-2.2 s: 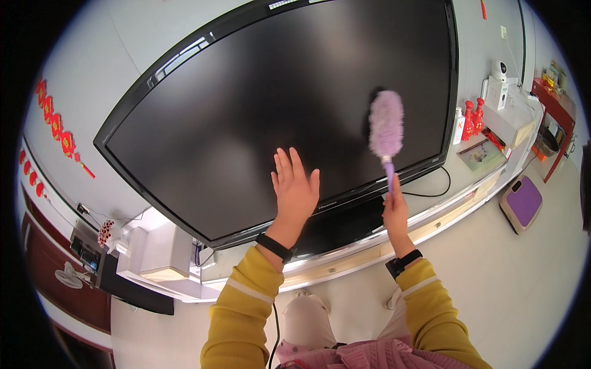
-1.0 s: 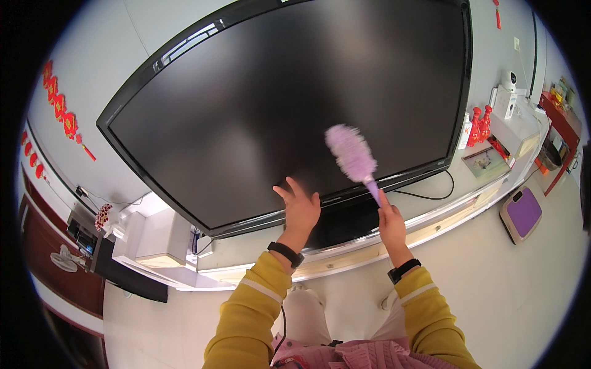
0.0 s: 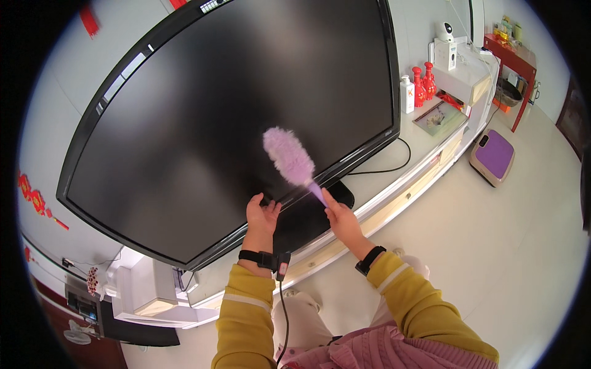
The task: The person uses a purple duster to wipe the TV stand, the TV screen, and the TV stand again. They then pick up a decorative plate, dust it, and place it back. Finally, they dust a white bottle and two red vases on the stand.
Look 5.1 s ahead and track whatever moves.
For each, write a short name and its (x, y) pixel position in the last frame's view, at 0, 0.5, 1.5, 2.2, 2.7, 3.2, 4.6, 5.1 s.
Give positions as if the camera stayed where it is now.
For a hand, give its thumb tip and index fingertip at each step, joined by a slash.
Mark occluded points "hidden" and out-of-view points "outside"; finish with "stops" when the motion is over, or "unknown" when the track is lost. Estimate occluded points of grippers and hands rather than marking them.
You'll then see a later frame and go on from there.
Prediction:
purple fluffy duster: (292, 161) (370, 144) (358, 157) (383, 146) (344, 106) (259, 62) (201, 100) (201, 105)
left hand: (260, 193)/(263, 197) (249, 186)/(263, 189) (237, 162)/(247, 164) (249, 165)/(252, 174) (243, 161)/(243, 167) (198, 137)/(171, 132) (188, 167)/(149, 149) (191, 173)/(147, 166)
right hand: (329, 209)/(326, 189) (355, 190)/(363, 177) (345, 207)/(353, 193) (366, 182)/(373, 174) (332, 170)/(341, 149) (299, 136)/(300, 109) (270, 152)/(257, 127) (272, 158)/(258, 133)

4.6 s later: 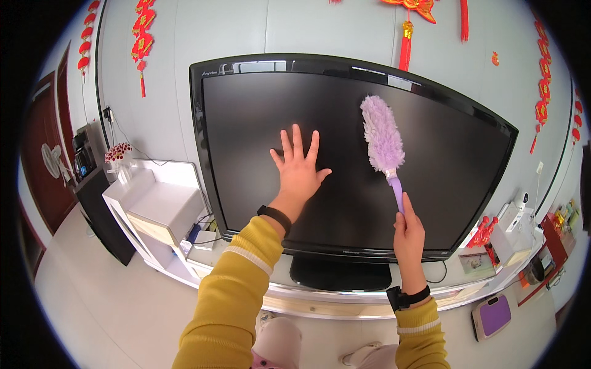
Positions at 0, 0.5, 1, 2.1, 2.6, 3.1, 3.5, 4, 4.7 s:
purple fluffy duster: (385, 144) (382, 147) (379, 149) (314, 136) (283, 171) (321, 158) (364, 133) (283, 149) (323, 190)
left hand: (326, 171)/(315, 133) (322, 177)/(299, 141) (319, 177)/(287, 147) (288, 186)/(248, 167) (267, 186)/(245, 168) (307, 164)/(300, 137) (313, 175)/(309, 149) (257, 192)/(235, 182) (276, 221)/(255, 213)
right hand: (400, 215)/(406, 194) (398, 219)/(403, 198) (397, 221)/(402, 200) (339, 207)/(341, 182) (327, 226)/(321, 204) (349, 222)/(343, 208) (378, 208)/(385, 189) (320, 212)/(316, 189) (369, 240)/(360, 219)

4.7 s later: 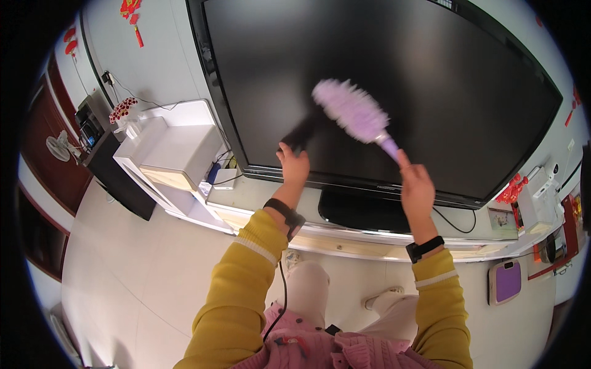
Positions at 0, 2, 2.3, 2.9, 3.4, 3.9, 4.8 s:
purple fluffy duster: (357, 115) (393, 130) (507, 129) (461, 136) (399, 184) (392, 216) (457, 222)
left hand: (303, 152)/(278, 144) (384, 121)/(373, 106) (404, 123)/(378, 100) (390, 150)/(371, 141) (371, 174)/(363, 173) (379, 217)/(365, 214) (429, 252)/(423, 252)
right hand: (408, 177)/(401, 152) (429, 186)/(431, 165) (469, 168)/(482, 159) (436, 189)/(455, 176) (370, 229)/(385, 214) (366, 242)/(368, 235) (402, 327)/(397, 329)

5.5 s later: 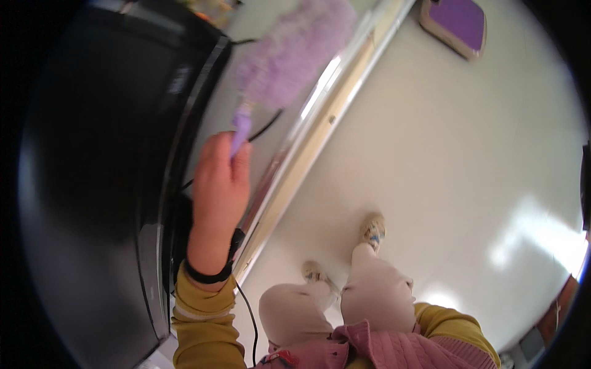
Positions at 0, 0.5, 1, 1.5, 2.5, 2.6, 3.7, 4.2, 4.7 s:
purple fluffy duster: (286, 60) (289, 67) (279, 74) (288, 115) (302, 150) (301, 150) (320, 173) (328, 157) (342, 93)
teal plastic stool: hidden (389, 315) (432, 295) (463, 232) (444, 134) stops
left hand: (244, 148)/(236, 144) (269, 146)/(248, 139) (267, 147)/(247, 145) (273, 171)/(255, 159) (276, 179)/(261, 172) (276, 179)/(261, 172) (267, 199)/(262, 196) (321, 203)/(318, 220) (355, 130)/(351, 147)
right hand: (391, 303)/(393, 299) (375, 323)/(385, 309) (426, 285)/(437, 266) (456, 215)/(459, 201) (434, 290)/(431, 298) (419, 333)/(417, 340) (516, 200)/(502, 197) (545, 195)/(539, 198) (553, 180)/(551, 184)

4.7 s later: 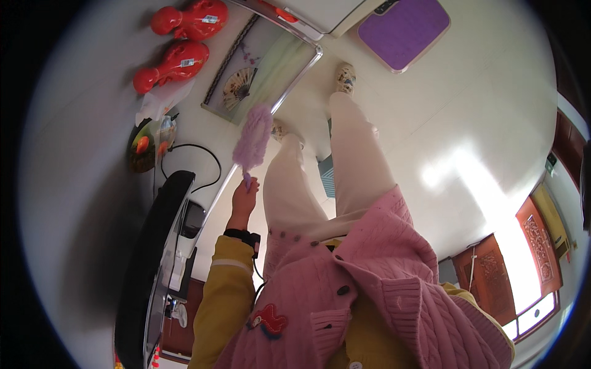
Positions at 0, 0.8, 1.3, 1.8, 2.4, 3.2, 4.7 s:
purple fluffy duster: (252, 143) (327, 85) (249, 136) (226, 156) (235, 107) (210, 139) (223, 189)
left hand: (254, 181)/(254, 180) (295, 124)/(289, 117) (285, 171)/(283, 160) (264, 165)/(265, 151) (225, 139)/(211, 141) (215, 148)/(210, 150) (197, 188)/(194, 186)
right hand: (378, 216)/(378, 215) (352, 97)/(356, 98) (386, 137)/(390, 138) (392, 97)/(395, 96) (290, 118)/(270, 111) (257, 131)/(242, 125) (256, 175)/(240, 178)

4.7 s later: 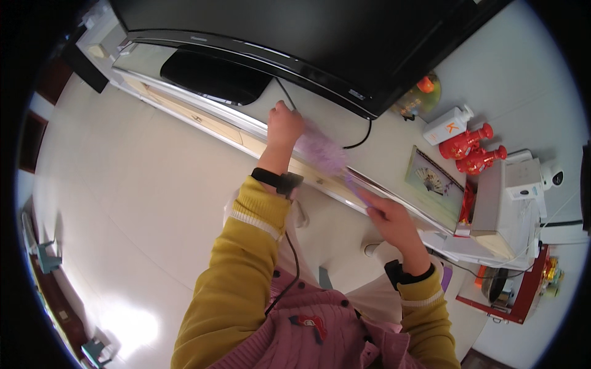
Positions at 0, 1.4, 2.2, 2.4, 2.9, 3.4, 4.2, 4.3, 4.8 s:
purple fluffy duster: (325, 155) (344, 220) (309, 166) (286, 160) (279, 158) (327, 184) (356, 201) (366, 204) (335, 209)
left hand: (293, 110)/(285, 105) (357, 207)/(341, 216) (260, 144)/(262, 153) (257, 145)/(263, 154) (253, 141)/(259, 149) (290, 146)/(286, 155) unknown
right hand: (371, 209)/(364, 187) (363, 262)/(360, 243) (314, 195)/(315, 183) (297, 193)/(294, 181) (299, 190)/(297, 181) (335, 220)/(334, 209) (357, 240)/(360, 229) (362, 241)/(366, 232) (355, 248)/(354, 240)

